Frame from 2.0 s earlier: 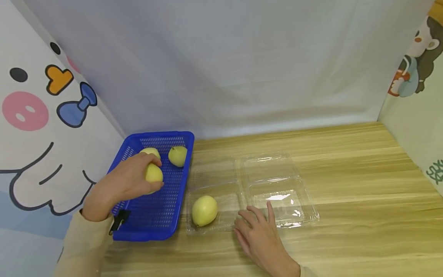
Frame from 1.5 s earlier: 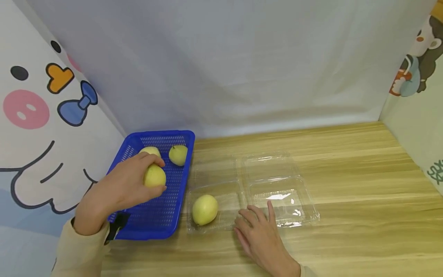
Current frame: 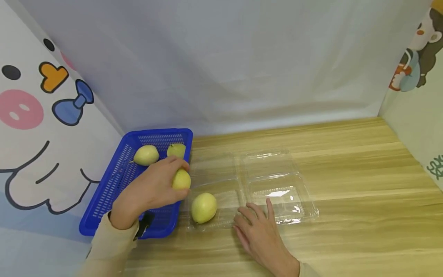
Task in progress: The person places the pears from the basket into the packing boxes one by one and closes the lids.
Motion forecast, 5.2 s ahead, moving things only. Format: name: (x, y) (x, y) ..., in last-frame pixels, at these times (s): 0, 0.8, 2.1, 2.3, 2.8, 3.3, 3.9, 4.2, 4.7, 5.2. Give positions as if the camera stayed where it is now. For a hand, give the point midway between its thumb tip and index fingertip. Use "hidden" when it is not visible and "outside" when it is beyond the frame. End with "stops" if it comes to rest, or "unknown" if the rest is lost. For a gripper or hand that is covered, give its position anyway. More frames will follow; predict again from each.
yellow pear: (181, 181) (196, 185) (216, 195) (219, 195) (225, 196) (228, 198) stops
left hand: (187, 178) (203, 183) (222, 194) (224, 193) (229, 195) (232, 197) (233, 199) (235, 198) (233, 196) (229, 187)

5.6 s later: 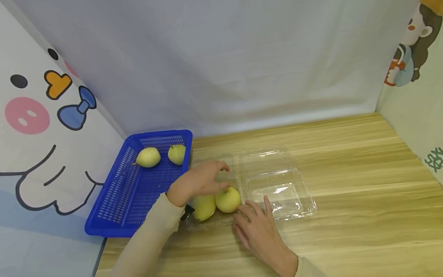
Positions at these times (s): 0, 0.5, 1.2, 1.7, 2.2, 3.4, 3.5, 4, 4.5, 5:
clear plastic clamshell box: (214, 192) (214, 192) (214, 192) (214, 192) (213, 192) (216, 188) (216, 188) (216, 188) (218, 187) (223, 185)
left hand: (227, 175) (220, 164) (220, 157) (220, 158) (218, 158) (219, 144) (219, 144) (219, 142) (220, 139) (221, 138)
right hand: (232, 218) (232, 219) (232, 219) (233, 220) (232, 219) (232, 219) (232, 220) (232, 218) (235, 216) (243, 212)

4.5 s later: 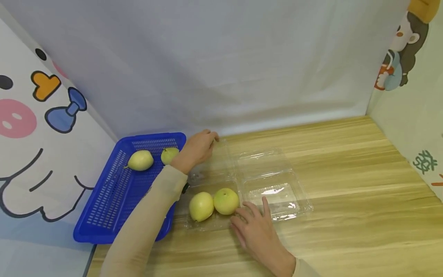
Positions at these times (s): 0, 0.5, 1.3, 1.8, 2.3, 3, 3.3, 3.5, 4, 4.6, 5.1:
clear plastic clamshell box: (211, 191) (217, 188) (219, 192) (221, 200) stops
left hand: (214, 142) (215, 140) (228, 162) (230, 196) (226, 211) (222, 212) (222, 212) (226, 215) (241, 219) (243, 201) (230, 225)
right hand: (229, 220) (237, 216) (238, 216) (237, 216) (238, 216) (244, 213) stops

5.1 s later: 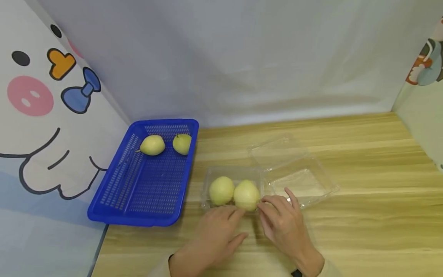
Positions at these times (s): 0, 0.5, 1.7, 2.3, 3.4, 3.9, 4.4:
clear plastic clamshell box: (292, 173) (292, 173) (292, 173) (292, 173) (294, 180) (300, 183) (302, 184)
left hand: (240, 216) (218, 207) (220, 203) (227, 199) (176, 147) (177, 139) (182, 139)
right hand: (255, 204) (254, 208) (251, 207) (252, 205) (303, 206) (305, 215) (305, 218)

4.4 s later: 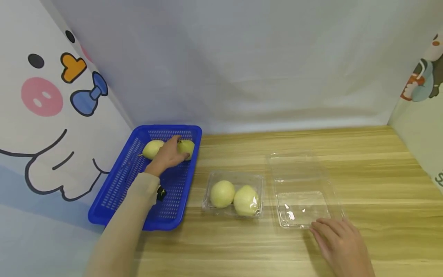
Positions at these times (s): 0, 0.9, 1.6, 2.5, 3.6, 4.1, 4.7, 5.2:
yellow-green pear with stem: (185, 149) (184, 149) (180, 147) (187, 139) (221, 150) (236, 157) (266, 177) (282, 187)
left hand: (185, 144) (187, 147) (182, 146) (186, 138) (219, 148) (234, 155) (260, 174) (276, 183)

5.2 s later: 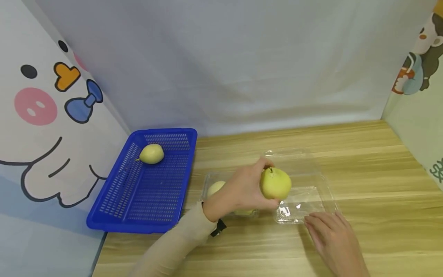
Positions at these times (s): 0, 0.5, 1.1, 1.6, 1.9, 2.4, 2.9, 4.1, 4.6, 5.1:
yellow-green pear with stem: (276, 185) (294, 199) (295, 200) (292, 200) (291, 199) (290, 201) (291, 200) (297, 198) stops
left hand: (270, 181) (287, 195) (289, 197) (287, 198) (286, 193) (283, 188) (277, 178) (231, 151) (203, 143) (175, 148)

